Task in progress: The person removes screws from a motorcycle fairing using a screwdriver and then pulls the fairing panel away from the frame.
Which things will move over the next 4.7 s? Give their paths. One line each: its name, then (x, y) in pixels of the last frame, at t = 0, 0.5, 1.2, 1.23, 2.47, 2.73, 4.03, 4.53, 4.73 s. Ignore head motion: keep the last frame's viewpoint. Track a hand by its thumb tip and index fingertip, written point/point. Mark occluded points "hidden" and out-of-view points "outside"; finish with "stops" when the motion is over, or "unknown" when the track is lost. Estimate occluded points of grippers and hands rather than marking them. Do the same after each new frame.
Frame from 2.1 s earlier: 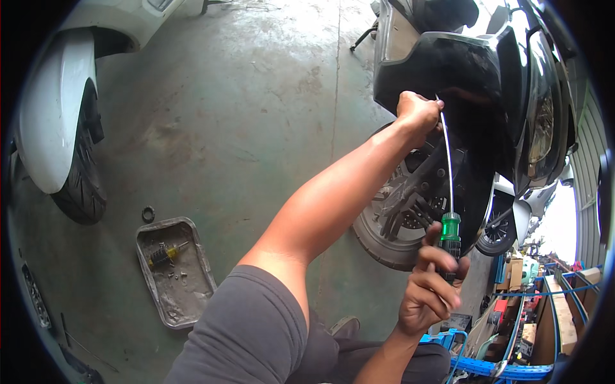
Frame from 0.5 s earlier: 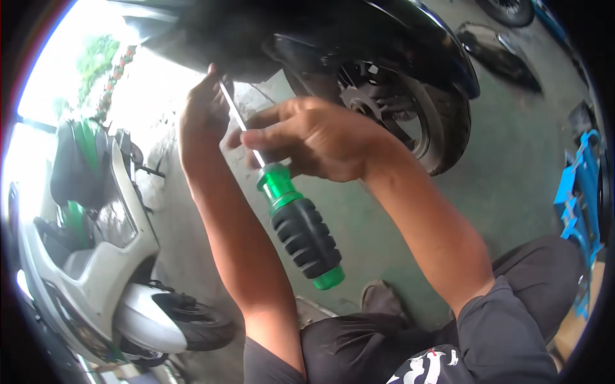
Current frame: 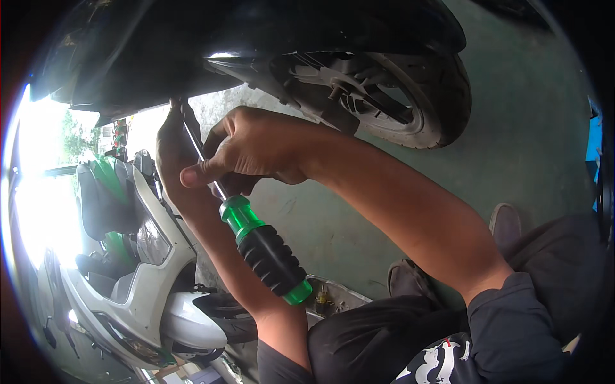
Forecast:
long green-handled screwdriver: (231, 204) (256, 223) (344, 191) (337, 182) (301, 147) (298, 146) (302, 146) (298, 146) (296, 144)
left hand: (176, 117)/(186, 113) (166, 108)/(179, 99) (253, 109)/(261, 106) (258, 106)/(265, 106) (259, 90)/(258, 90) (254, 89)/(254, 88) (256, 90)/(258, 89) (257, 87)/(253, 92) (256, 89)/(254, 95)
right hand: (199, 173)/(215, 173) (221, 201)/(233, 185) (337, 202)/(332, 193) (334, 192)/(329, 184) (294, 151)/(290, 141) (291, 150)/(286, 140) (298, 154)/(296, 143) (291, 150)/(287, 143) (287, 147)/(282, 142)

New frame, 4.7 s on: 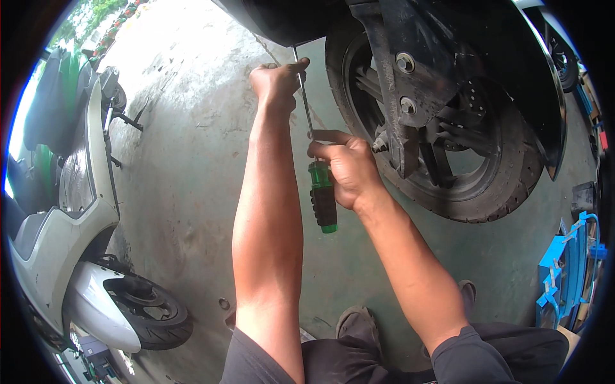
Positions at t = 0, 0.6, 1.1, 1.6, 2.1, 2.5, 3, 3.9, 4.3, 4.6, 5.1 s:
long green-handled screwdriver: (313, 147) (315, 145) (323, 162) (314, 127) (327, 169) (378, 202) (395, 201) (305, 230) (243, 189) (200, 145) (201, 139)
metal parts tray: (231, 321) (231, 321) (231, 321) (231, 321) (231, 321) (231, 321) (231, 321) (272, 332) (264, 356) (237, 351) (237, 351)
left hand: (298, 62)/(289, 66) (298, 62)/(294, 66) (286, 80)/(288, 83) (223, 100)/(231, 101) (234, 111)/(245, 111) (327, 128)/(314, 117) (322, 127)/(312, 132) (269, 351)/(253, 350) (254, 366)/(239, 364) (231, 271)/(209, 258) (185, 186)/(181, 185)
right hand: (313, 147)/(306, 137) (309, 147)/(312, 137) (318, 191)/(325, 162) (312, 137)/(329, 125) (328, 191)/(337, 174) (380, 248)/(387, 230) (394, 253)/(400, 233) (324, 258)/(330, 254) (230, 186)/(236, 192) (192, 124)/(193, 135) (234, 72)/(237, 79)

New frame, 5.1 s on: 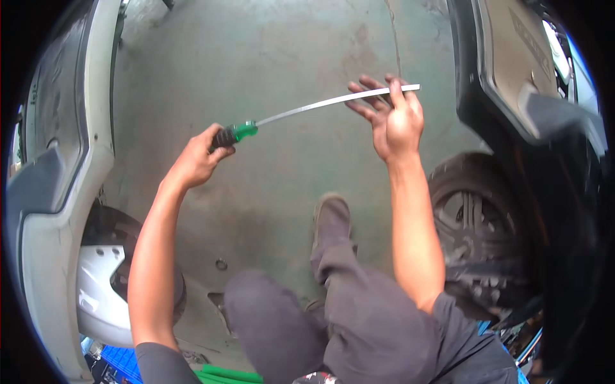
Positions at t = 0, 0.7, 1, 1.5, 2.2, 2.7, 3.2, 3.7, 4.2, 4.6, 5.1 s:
long green-handled screwdriver: (298, 110) (358, 96) (359, 96) (350, 91) (355, 96) (358, 92) (357, 97) (360, 103) (358, 98) (357, 93) (359, 89)
left hand: (235, 146)/(224, 137) (289, 109)/(290, 97) (291, 107)/(291, 95) (280, 106)/(278, 87) (283, 112)/(284, 101) (273, 92)/(280, 86) (276, 83)/(282, 104) (275, 93)/(282, 105) (276, 92)/(281, 103) (287, 96)/(288, 91) (280, 71)/(290, 79)
right hand: (405, 79)/(392, 78) (448, 95)/(442, 95) (449, 96)/(443, 97) (455, 97)/(447, 94) (415, 93)/(405, 92) (422, 94)/(409, 93) (420, 97)/(411, 94) (407, 101)/(405, 96) (410, 97)/(409, 96) (414, 96)/(415, 94) (415, 92)/(416, 91)

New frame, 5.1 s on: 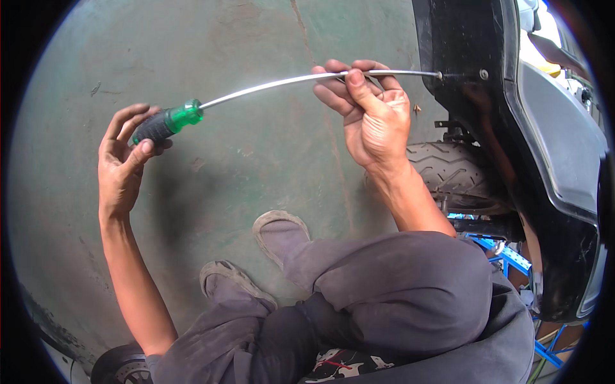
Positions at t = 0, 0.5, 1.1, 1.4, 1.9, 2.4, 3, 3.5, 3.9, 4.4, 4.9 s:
long green-handled screwdriver: (261, 87) (251, 91) (248, 95) (247, 96) (239, 75) (202, 120) (245, 113) (263, 133) (279, 113) (287, 105) (271, 112)
small metal screw: (439, 75) (435, 77) (434, 75) (436, 77) (447, 76) (367, 81) hidden hidden hidden hidden hidden
small metal screw: (483, 74) (483, 74) (483, 74) (483, 74) (483, 74) (483, 74) (483, 74) (483, 74) (485, 81) (472, 74) (464, 77)
left hand: (130, 114)/(151, 106) (134, 129)/(153, 112) (141, 130)/(150, 122) (136, 111)/(155, 120) (128, 80)/(145, 102) (71, 148)/(86, 160) (95, 165)/(119, 165) (165, 255)/(82, 210) (114, 227)/(108, 168) (128, 194)/(101, 158) (155, 202)/(148, 178)
right hand: (359, 69)/(355, 63) (362, 69)/(356, 63) (372, 67)/(363, 60) (382, 68)/(374, 62) (447, 77)/(430, 57) (414, 97)/(397, 50) (468, 64)/(423, 67) (480, 73)/(449, 72) (450, 80)/(413, 73) (416, 82)/(386, 74) (400, 84)/(391, 70)

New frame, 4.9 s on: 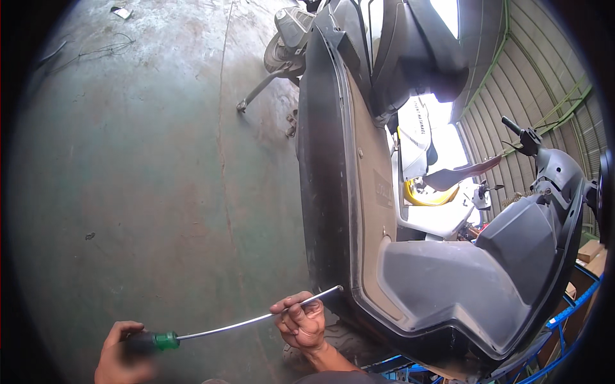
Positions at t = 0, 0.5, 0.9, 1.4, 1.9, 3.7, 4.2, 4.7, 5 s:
long green-handled screwdriver: (226, 327) (216, 332) (209, 332) (212, 329) (215, 338) (198, 301) (195, 295) (199, 311) (194, 314)
small metal screw: (340, 288) (344, 289) (340, 289) (341, 288) (341, 288) hidden (339, 288) (353, 283) (340, 277)
left hand: (149, 359)/(139, 341) (108, 340)/(119, 323) (111, 347)/(98, 314) (117, 349)/(98, 320) (111, 363)/(97, 333) unknown
right hand: (297, 307)/(290, 302) (307, 307)/(301, 302) (300, 311)/(293, 309) (303, 303)/(295, 304) (309, 303)/(301, 304) (312, 295)/(304, 289) (317, 289)/(308, 283) (338, 286)/(314, 280) (347, 284)/(334, 266)

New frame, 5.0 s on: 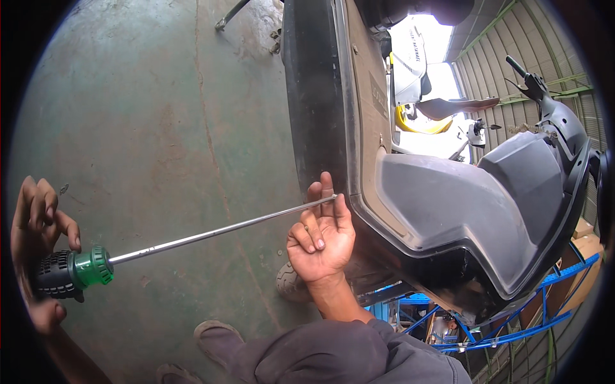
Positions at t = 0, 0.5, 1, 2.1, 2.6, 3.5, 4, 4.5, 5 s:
long green-handled screwdriver: (173, 244) (152, 228) (126, 254) outside outside stops
black front fairing panel: (456, 274) (456, 274) (456, 274) hidden hidden (454, 230) (472, 230) (482, 259) (420, 266)
small metal screw: (334, 197) (311, 210) (226, 242) hidden hidden hidden hidden hidden hidden
right hand: (345, 196)/(330, 175) (331, 198)/(311, 192) (227, 226)/(221, 234) outside outside (541, 232)/(550, 210) (556, 215)/(539, 202) (550, 238)/(535, 226) (518, 225)/(515, 210)

